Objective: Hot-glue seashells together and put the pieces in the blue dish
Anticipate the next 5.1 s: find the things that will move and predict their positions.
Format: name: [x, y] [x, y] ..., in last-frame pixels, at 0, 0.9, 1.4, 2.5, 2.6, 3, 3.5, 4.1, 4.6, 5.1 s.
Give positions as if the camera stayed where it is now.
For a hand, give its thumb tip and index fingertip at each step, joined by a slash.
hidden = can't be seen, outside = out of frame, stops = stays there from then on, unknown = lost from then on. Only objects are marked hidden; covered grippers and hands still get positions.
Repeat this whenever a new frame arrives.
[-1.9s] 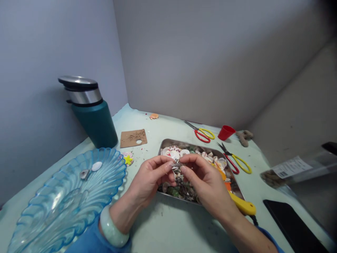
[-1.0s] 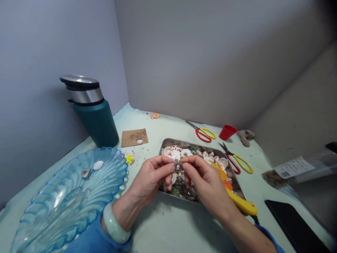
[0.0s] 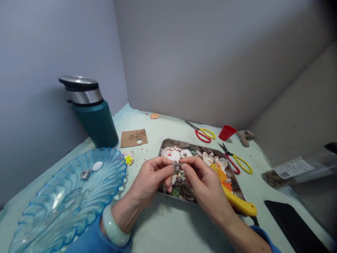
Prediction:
yellow hot glue gun: [233, 198] [233, 198] [233, 198] [215, 183] [216, 185] [274, 158] [230, 177] [218, 181] stops
small white and purple seashell: [176, 167] [175, 165] [175, 164] [171, 161] [170, 161] [170, 161] [169, 161] [175, 166] stops
left hand: [178, 166]/[175, 167] [177, 164]/[176, 165] [177, 164]/[176, 165] [173, 163]/[171, 163] [172, 163]/[171, 162] [173, 162]/[171, 162] [171, 160]/[170, 161] [175, 165]/[175, 164] [177, 167]/[177, 165] [175, 166]/[174, 164]
right hand: [183, 165]/[180, 165] [184, 159]/[184, 177] [182, 161]/[182, 172] [220, 188]/[218, 176] [221, 193]/[216, 178] [266, 171]/[256, 163] [224, 189]/[208, 183] [212, 190]/[201, 193] stops

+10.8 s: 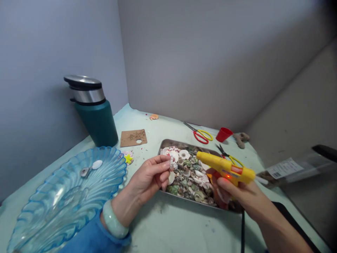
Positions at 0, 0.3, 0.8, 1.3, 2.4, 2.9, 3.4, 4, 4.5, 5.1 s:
yellow hot glue gun: [227, 170] [212, 181] [204, 187] stops
left hand: [173, 164]/[172, 161] [171, 163]/[171, 158] [172, 163]/[171, 160] [173, 163]/[172, 162] [175, 164]/[174, 166] stops
right hand: [214, 179]/[206, 174] [218, 186]/[214, 175] [185, 167]/[185, 168] [186, 160]/[186, 165] [183, 165]/[186, 162] [187, 166]/[184, 168] [187, 166]/[182, 169] [185, 167]/[180, 168] [182, 169]/[179, 159] [182, 164]/[181, 166]

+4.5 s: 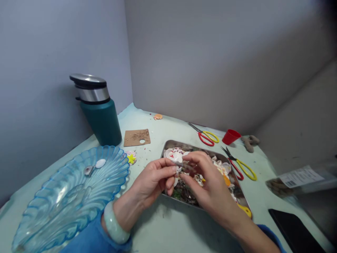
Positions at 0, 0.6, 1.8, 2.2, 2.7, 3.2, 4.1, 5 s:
small white and purple seashell: [178, 169] [178, 170] [178, 170] [178, 168] [178, 170] [179, 170] [168, 156] [170, 158]
long brown spiral seashell: [184, 165] [183, 166] [182, 166] [183, 164] [181, 165] [181, 166] [172, 150] [175, 152]
left hand: [179, 168]/[178, 171] [181, 170]/[179, 172] [182, 170]/[179, 172] [182, 168]/[179, 170] [182, 168]/[178, 171] [181, 169]/[177, 171] [172, 157]/[170, 161] [173, 158]/[170, 162]
right hand: [187, 172]/[184, 162] [186, 168]/[186, 169] [185, 169]/[184, 169] [186, 170]/[184, 163] [186, 170]/[184, 171] [187, 170]/[183, 170] [207, 180]/[206, 188] [190, 183]/[187, 189]

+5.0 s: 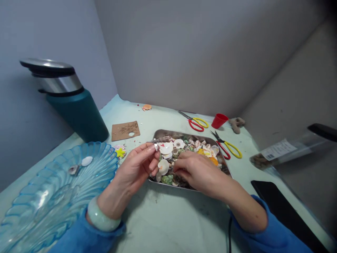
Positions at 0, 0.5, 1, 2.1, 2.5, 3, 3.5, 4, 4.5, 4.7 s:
small white and purple seashell: [156, 147] [156, 148] [155, 147] [150, 144] [147, 143] [149, 144] [151, 145] [152, 147] [154, 146] [155, 145]
long brown spiral seashell: [161, 140] [162, 141] [160, 140] [154, 139] [151, 137] [153, 138] [156, 140] stops
left hand: [159, 146]/[157, 150] [159, 147]/[157, 151] [158, 146]/[155, 151] [152, 145]/[148, 147] [149, 142]/[146, 144] [150, 145]/[148, 145] [153, 145]/[149, 148] [154, 146]/[151, 149] [156, 146]/[154, 150] [157, 146]/[154, 150]
right hand: [180, 168]/[177, 174] [182, 166]/[171, 164] [186, 167]/[181, 174] [169, 158]/[169, 158] [173, 151]/[172, 151] [178, 162]/[174, 162] [174, 144]/[172, 145] [174, 167]/[171, 169] [187, 165]/[184, 167] [182, 166]/[179, 166]

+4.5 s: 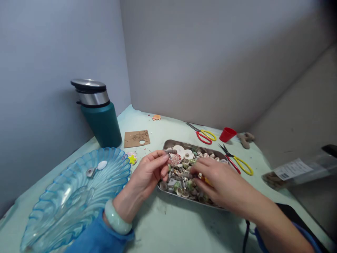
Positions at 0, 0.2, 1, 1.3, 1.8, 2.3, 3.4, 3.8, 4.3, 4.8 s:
yellow hot glue gun: [206, 181] [206, 181] [206, 181] [206, 181] [206, 181] [212, 181] [243, 160] [214, 165] [212, 167] [213, 168]
small white and purple seashell: [168, 155] [169, 155] [175, 163] [175, 165] [172, 162] [173, 161] [168, 157] stops
long brown spiral seashell: [170, 151] [170, 150] [176, 156] [180, 160] [176, 156] [177, 156] [172, 153] stops
left hand: [171, 156]/[168, 159] [171, 155]/[168, 159] [175, 164]/[177, 168] [177, 162]/[174, 163] [175, 161]/[174, 162] [175, 161]/[175, 159] [170, 158]/[168, 158] [171, 157]/[169, 155] [170, 157]/[169, 157] [171, 158]/[170, 158]
right hand: [198, 176]/[195, 179] [192, 177]/[190, 177] [195, 172]/[194, 173] [188, 179]/[186, 180] [187, 181]/[187, 183] [219, 191]/[214, 179] [244, 174]/[201, 166] [219, 172]/[200, 188] [211, 174]/[204, 192] [213, 179]/[210, 198]

